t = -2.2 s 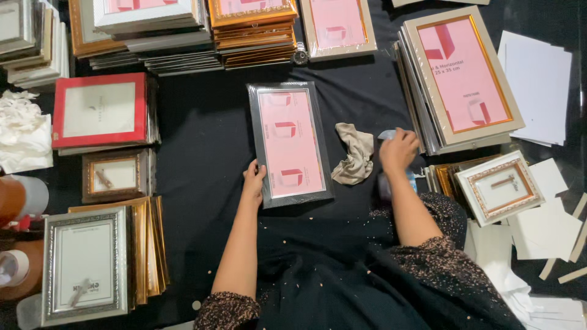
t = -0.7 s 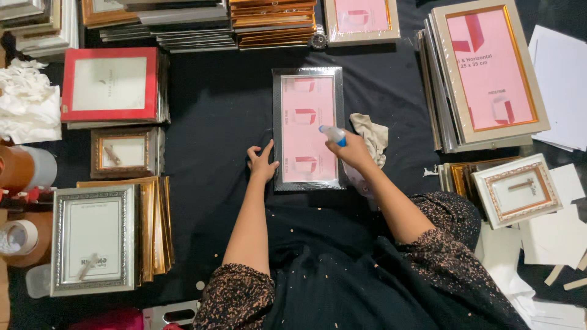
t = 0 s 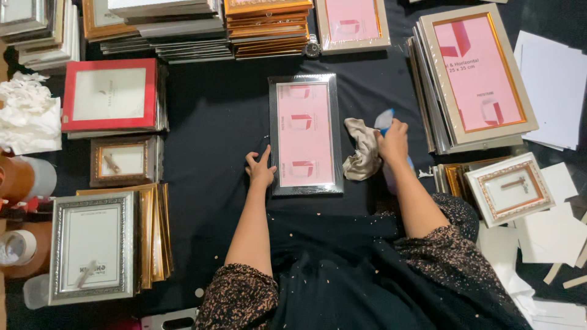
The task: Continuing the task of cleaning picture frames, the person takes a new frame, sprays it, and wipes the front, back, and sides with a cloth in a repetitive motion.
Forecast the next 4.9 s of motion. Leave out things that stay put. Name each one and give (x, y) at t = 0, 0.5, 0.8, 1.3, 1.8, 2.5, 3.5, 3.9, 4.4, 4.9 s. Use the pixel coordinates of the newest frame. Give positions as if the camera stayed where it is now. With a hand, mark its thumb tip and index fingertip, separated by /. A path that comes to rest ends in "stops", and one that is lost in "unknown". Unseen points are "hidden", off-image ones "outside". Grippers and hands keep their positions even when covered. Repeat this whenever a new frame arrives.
spray bottle with blue nozzle: (395, 162) (411, 170) stops
beige wiping cloth: (361, 150) (355, 145) (328, 112) (309, 85) (310, 68) (276, 69) (269, 71) (272, 117) (282, 116) (322, 61)
left hand: (275, 168)/(269, 148) (276, 166)/(265, 147) (266, 152)/(266, 140) (271, 150)/(268, 136) (272, 148)/(269, 135) (272, 149)/(274, 134) stops
right hand: (375, 132)/(393, 121) (348, 155)/(348, 133) (336, 126)/(331, 117) (311, 109)/(312, 95) (311, 93)/(310, 79) (284, 100)/(273, 86) (286, 100)/(274, 85) (286, 154)/(274, 137) (294, 148)/(284, 137) (334, 93)/(326, 77)

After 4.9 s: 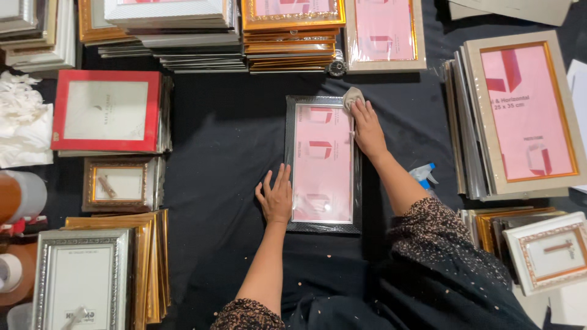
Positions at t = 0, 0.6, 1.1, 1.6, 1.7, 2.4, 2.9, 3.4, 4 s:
beige wiping cloth: (353, 99) (346, 141) (300, 149) (296, 149) (293, 181) (322, 183) (328, 204) (363, 100) (330, 99)
right hand: (357, 120)/(351, 103) (353, 153)/(341, 140) (299, 167)/(285, 155) (300, 174)/(288, 161) (300, 205)/(287, 197) (331, 208)/(320, 195) (345, 224)/(329, 214) (349, 118)/(356, 100) (326, 123)/(326, 107)

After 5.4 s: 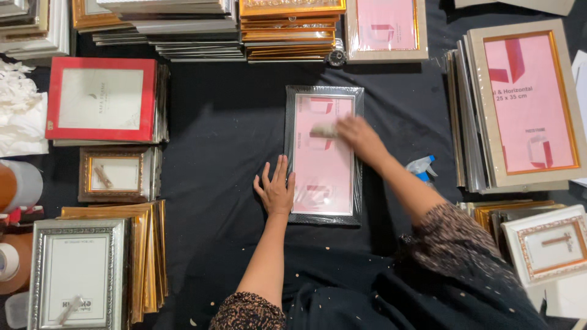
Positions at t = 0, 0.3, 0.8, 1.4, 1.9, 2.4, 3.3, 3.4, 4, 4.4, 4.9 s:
beige wiping cloth: (325, 133) (322, 97) (323, 177) (304, 202) (351, 176) (334, 144) (337, 124) (337, 151) (351, 84) (323, 95) (337, 83)
right hand: (345, 134)/(333, 127) (335, 117)/(329, 104) (341, 185)/(330, 175) (324, 216)/(308, 205) (346, 198)/(346, 195) (345, 155)/(345, 139) (344, 144)/(342, 127) (343, 171)/(341, 153) (351, 102)/(352, 87) (312, 98)/(310, 84) (341, 108)/(343, 86)

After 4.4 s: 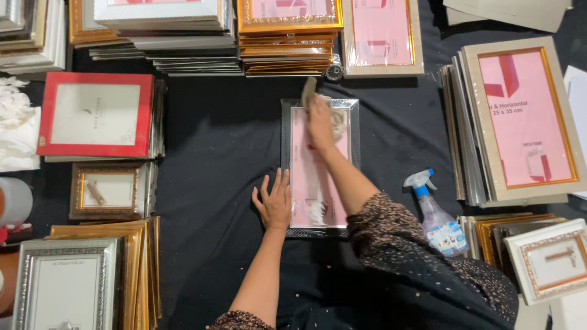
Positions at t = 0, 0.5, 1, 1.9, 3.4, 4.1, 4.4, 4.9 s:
beige wiping cloth: (321, 108) (335, 96) (284, 118) (290, 202) (309, 172) (313, 215) (321, 127) (336, 204)
left hand: (288, 187)/(288, 170) (287, 187)/(288, 170) (286, 185)/(282, 168) (286, 164)/(295, 155) (294, 184)/(291, 165) stops
right hand: (310, 111)/(308, 97) (339, 121)/(341, 99) (293, 133)/(283, 122) (295, 213)/(279, 204) (314, 178)/(301, 169) (335, 216)/(318, 211) (340, 130)/(330, 117) (352, 199)/(341, 189)

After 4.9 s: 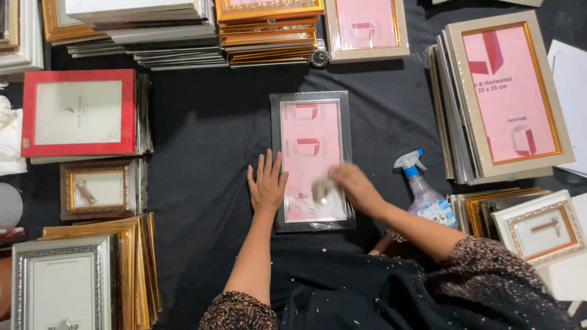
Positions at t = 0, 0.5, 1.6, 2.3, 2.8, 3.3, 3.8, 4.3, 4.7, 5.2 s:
dark-bordered picture frame with pink insert: (313, 161) (312, 162) (312, 168) (315, 167) (313, 169) (315, 170) (318, 162) (336, 161) (298, 167) (312, 155)
beige wiping cloth: (324, 190) (317, 90) (296, 167) (313, 117) (340, 229) (356, 189) (361, 185) (345, 183) (351, 197) (349, 192)
left hand: (286, 172)/(280, 153) (285, 173)/(280, 153) (285, 173)/(284, 157) (292, 176)/(285, 156) (293, 176)/(284, 156) (292, 204)/(279, 187) (298, 200)/(286, 182) (323, 184)/(328, 170) (289, 218)/(267, 186) (278, 186)/(272, 163)
right hand: (340, 185)/(329, 175) (327, 100)/(329, 83) (310, 183)/(301, 171) (331, 116)/(323, 102) (355, 220)/(342, 221) (349, 185)/(356, 173) (349, 178)/(353, 168) (334, 187)/(342, 176) (360, 179)/(354, 176) (353, 178)/(353, 173)

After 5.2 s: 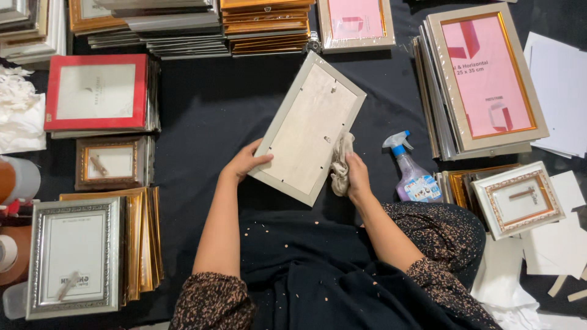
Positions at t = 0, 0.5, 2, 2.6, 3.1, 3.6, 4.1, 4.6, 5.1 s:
dark-bordered picture frame with pink insert: (307, 129) (297, 119) (309, 145) (314, 148) (312, 141) (312, 130) (315, 125) (314, 128) (314, 130)
beige wiping cloth: (341, 165) (305, 120) (337, 94) (294, 124) (292, 109) (272, 163) (275, 180) (289, 183) (302, 177)
left hand: (276, 157)/(271, 138) (235, 133)/(249, 134) (233, 144)/(247, 148) (231, 149)/(249, 153) (225, 133)/(247, 144) (220, 112)/(260, 120) (251, 109)/(255, 125) (257, 128)/(253, 123) (269, 133)/(254, 134)
right hand: (344, 151)/(345, 149) (311, 119)/(309, 111) (346, 95)/(339, 83) (293, 129)/(285, 120) (295, 120)/(287, 109) (278, 171)/(264, 163) (291, 186)/(282, 184) (302, 187)/(288, 184) (290, 181)/(287, 178)

